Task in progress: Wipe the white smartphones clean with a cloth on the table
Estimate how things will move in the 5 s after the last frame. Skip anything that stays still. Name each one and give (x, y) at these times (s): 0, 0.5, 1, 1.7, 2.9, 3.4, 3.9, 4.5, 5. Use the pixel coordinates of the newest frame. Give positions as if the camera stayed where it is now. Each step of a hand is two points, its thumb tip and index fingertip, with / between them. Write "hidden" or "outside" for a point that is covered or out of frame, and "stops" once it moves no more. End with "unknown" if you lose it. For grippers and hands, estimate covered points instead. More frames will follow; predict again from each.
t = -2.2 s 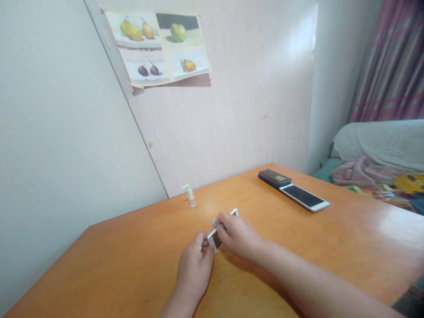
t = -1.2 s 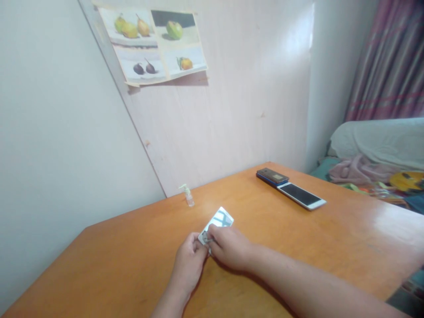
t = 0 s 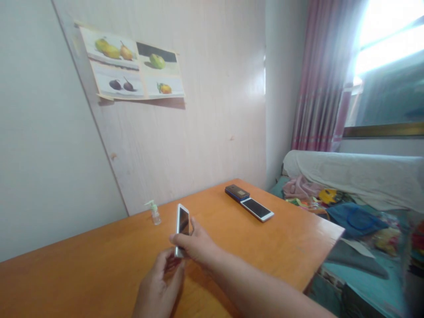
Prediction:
small white smartphone: (182, 229) (251, 199) (252, 203) (250, 204) (258, 206) (253, 208) (222, 227) outside outside
large white smartphone: (256, 208) (256, 208) (256, 208) (256, 208) (256, 208) (265, 217) (224, 247) outside outside
left hand: (184, 264)/(180, 255) (193, 271)/(192, 276) (193, 272)/(192, 282) (192, 272)/(192, 279) (245, 210)/(245, 220) (253, 210)/(250, 212) unknown
right hand: (172, 237)/(182, 223) (248, 208)/(258, 192) (250, 215)/(258, 198) (250, 217)/(255, 203) (269, 200)/(272, 207) (256, 209)/(261, 214) (228, 228)/(233, 242) (154, 297)/(157, 293) (158, 300)/(160, 297)

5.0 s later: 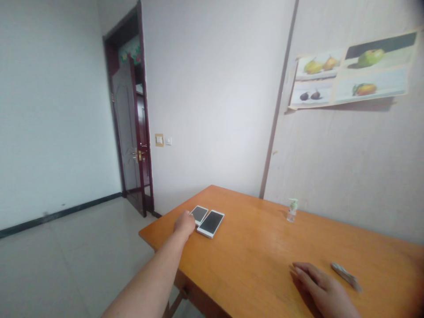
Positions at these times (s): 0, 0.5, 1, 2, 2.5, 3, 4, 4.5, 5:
large white smartphone: (211, 223) (213, 222) (197, 216) hidden hidden hidden (195, 218) stops
black phone with gold label: outside outside outside outside outside outside (282, 225) (234, 200) hidden
blue phone case: hidden hidden hidden hidden hidden hidden (275, 237) (246, 218) (225, 204)
left hand: (196, 216)/(191, 213) (221, 232)/(209, 219) (202, 222)/(193, 215) outside outside outside (249, 216)/(249, 219) (221, 206)/(222, 204) (208, 205)/(215, 206)
right hand: (295, 270)/(291, 270) (295, 272)/(291, 272) (295, 271)/(291, 270) outside unknown

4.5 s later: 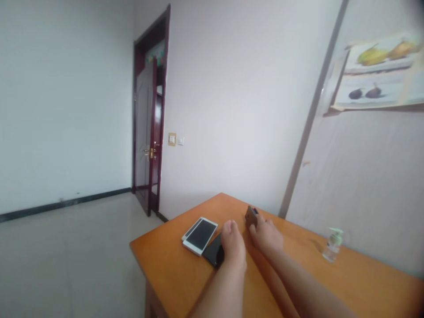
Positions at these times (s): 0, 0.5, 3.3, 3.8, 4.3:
black phone with gold label: (251, 217) hidden (237, 223) stops
black smartphone: hidden (246, 217) (286, 235) stops
blue phone case: (268, 246) (239, 221) (253, 227) (245, 225) (247, 218)
left hand: (234, 222)/(234, 221) (218, 219)/(226, 220) unknown
right hand: (254, 225)/(256, 219) (234, 228)/(242, 221) (261, 229)/(256, 230) (253, 225)/(257, 219) (250, 222)/(251, 221)

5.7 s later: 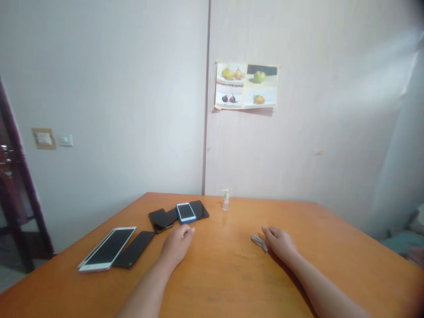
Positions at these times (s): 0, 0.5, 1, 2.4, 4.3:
blue phone case: (187, 220) (187, 220) (188, 218) (185, 210) (227, 271)
white smartphone with home button: (185, 211) (185, 211) (186, 211) hidden (229, 250)
left hand: (193, 229)/(189, 240) (193, 233)/(192, 235) (184, 224)/(189, 216) (177, 212)/(180, 208) (222, 233)/(220, 228)
right hand: (264, 227)/(269, 241) (264, 234)/(272, 248) (263, 233)/(270, 247) (261, 232)/(266, 245) (235, 268)/(243, 261)

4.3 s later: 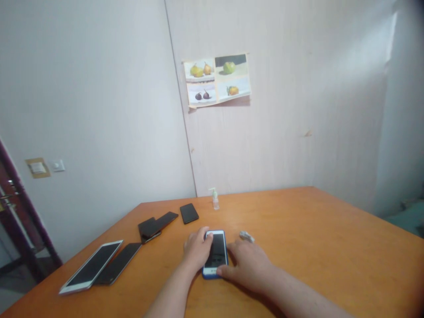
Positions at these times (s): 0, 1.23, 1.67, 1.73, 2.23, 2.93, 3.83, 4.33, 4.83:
blue phone case: (214, 275) (214, 282) (216, 279) (216, 279) (217, 282) (202, 246) (200, 243) (203, 234) (198, 233)
white smartphone with home button: (215, 252) (212, 252) (214, 249) (214, 249) (214, 252) (227, 256) stops
left hand: (210, 235)/(209, 230) (208, 226)/(205, 222) (209, 226)/(210, 228) (208, 224)/(211, 227) (210, 223)/(214, 228) (194, 227)/(197, 223) (205, 236)/(188, 221) (203, 250)/(203, 234) (201, 245)/(195, 237)
right hand: (219, 271)/(230, 262) (223, 281)/(220, 246) (225, 275)/(226, 224) (225, 274)/(226, 224) (223, 248)/(229, 249) (231, 242)/(238, 240) (231, 244)/(237, 243) (231, 248)/(237, 245) (233, 248)/(237, 245)

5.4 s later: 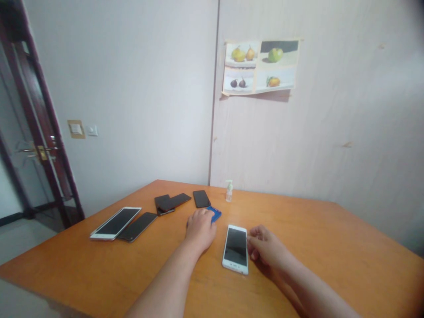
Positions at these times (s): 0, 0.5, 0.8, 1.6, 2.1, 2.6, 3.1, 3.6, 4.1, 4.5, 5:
small grey cloth: hidden (256, 231) (257, 231) (255, 243) stops
small clear pump bottle: (229, 192) (229, 192) (229, 192) (229, 192) (234, 192) (273, 231) (270, 241) stops
blue phone case: (212, 215) (203, 220) stops
left hand: (212, 224)/(215, 218) (228, 232)/(231, 228) (229, 234)/(233, 229) (226, 231)/(229, 232) stops
right hand: (246, 237)/(250, 236) (258, 233)/(256, 230) (256, 231)/(256, 236) (232, 194)/(238, 188) (232, 190)/(235, 192) (265, 237)/(265, 216) (263, 244)/(260, 229) (264, 240)/(261, 229) (259, 241)/(258, 230) (264, 242)/(260, 225) (266, 243)/(260, 228)

